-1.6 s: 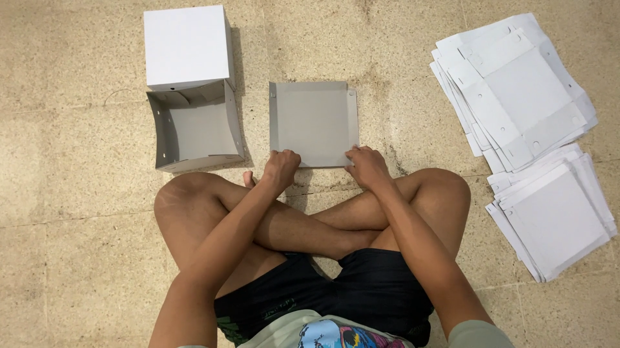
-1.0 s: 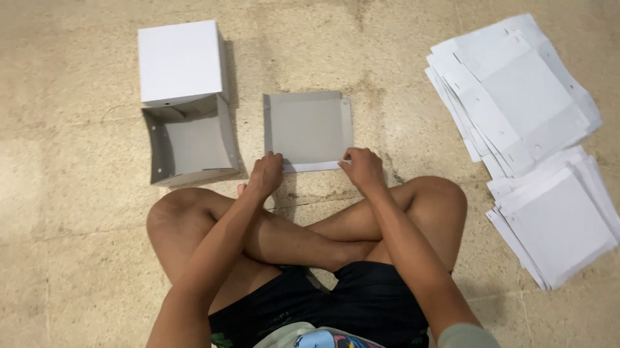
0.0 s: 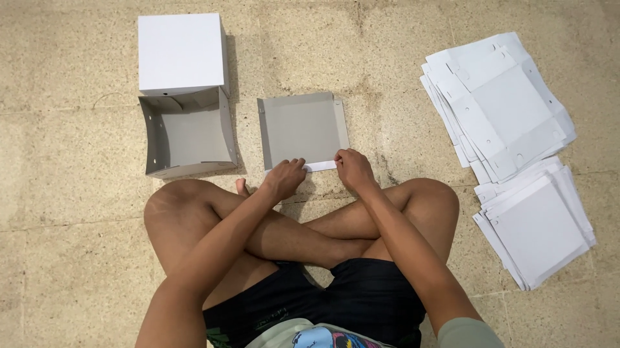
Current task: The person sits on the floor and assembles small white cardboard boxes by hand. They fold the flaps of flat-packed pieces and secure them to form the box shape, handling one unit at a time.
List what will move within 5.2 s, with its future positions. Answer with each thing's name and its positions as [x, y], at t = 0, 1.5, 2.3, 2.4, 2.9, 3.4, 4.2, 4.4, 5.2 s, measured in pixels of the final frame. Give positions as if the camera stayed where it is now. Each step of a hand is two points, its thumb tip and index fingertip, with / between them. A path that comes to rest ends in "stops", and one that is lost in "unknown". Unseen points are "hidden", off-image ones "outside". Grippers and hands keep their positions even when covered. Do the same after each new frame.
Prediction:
grey and white cardboard box lid: [303, 132] [303, 130] [304, 130] [304, 131] [302, 132] [302, 129] [303, 148] stops
left hand: [291, 183]/[299, 175] [299, 180]/[295, 181] [296, 180]/[292, 181] [292, 173]/[288, 176] [291, 183]/[287, 183] [291, 172]/[287, 158] [291, 174]/[287, 158] [289, 178]/[289, 156] [267, 120]/[275, 100]
right hand: [336, 163]/[336, 163] [323, 185]/[311, 169] [320, 183]/[322, 165] [320, 183]/[322, 166] [321, 177]/[319, 167] [322, 169]/[326, 157] [325, 169]/[333, 150] [328, 169]/[333, 149] [334, 120]/[338, 102]

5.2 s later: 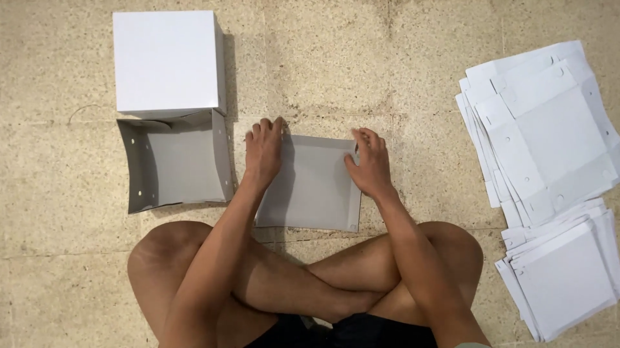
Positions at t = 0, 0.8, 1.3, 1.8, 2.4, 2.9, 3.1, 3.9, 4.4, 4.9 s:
grey and white cardboard box lid: [310, 182] [308, 187] [311, 190] [311, 188] [314, 193] [314, 186] [317, 187] [313, 189] [312, 191] [326, 157]
left hand: [267, 148]/[278, 124] [272, 145]/[278, 136] [267, 149]/[275, 142] [269, 140]/[271, 145] [283, 154]/[285, 158] [300, 166]/[292, 154] [309, 170]/[311, 146] [304, 167]/[305, 142] [294, 156]/[286, 141] [305, 176]/[308, 151]
right hand: [348, 156]/[353, 132] [357, 155]/[354, 142] [356, 154]/[352, 144] [354, 153]/[350, 147] [344, 161]/[336, 149] [331, 176]/[333, 148] [330, 176]/[332, 146] [325, 179]/[319, 149] [324, 178]/[335, 147] [379, 159]/[378, 150]

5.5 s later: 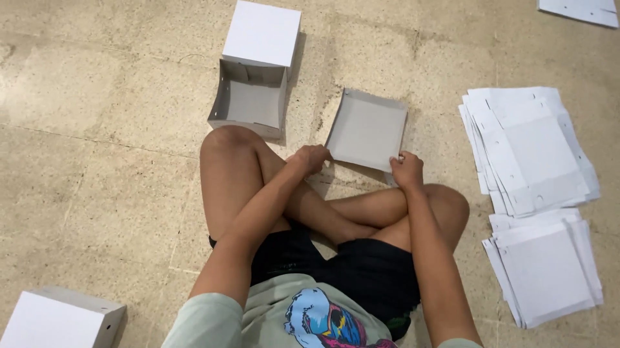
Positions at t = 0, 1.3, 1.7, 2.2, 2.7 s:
grey and white cardboard box lid: [367, 130] [362, 112] [360, 112] [362, 111] [361, 104]
left hand: [322, 167]/[331, 159] [328, 142]/[330, 142] [327, 143]/[331, 141] [324, 144]/[327, 141] [324, 136]/[328, 136]
right hand: [393, 158]/[398, 156] [309, 177]/[310, 191] [302, 185]/[298, 199] [363, 148]/[363, 151] [385, 151]/[382, 136]

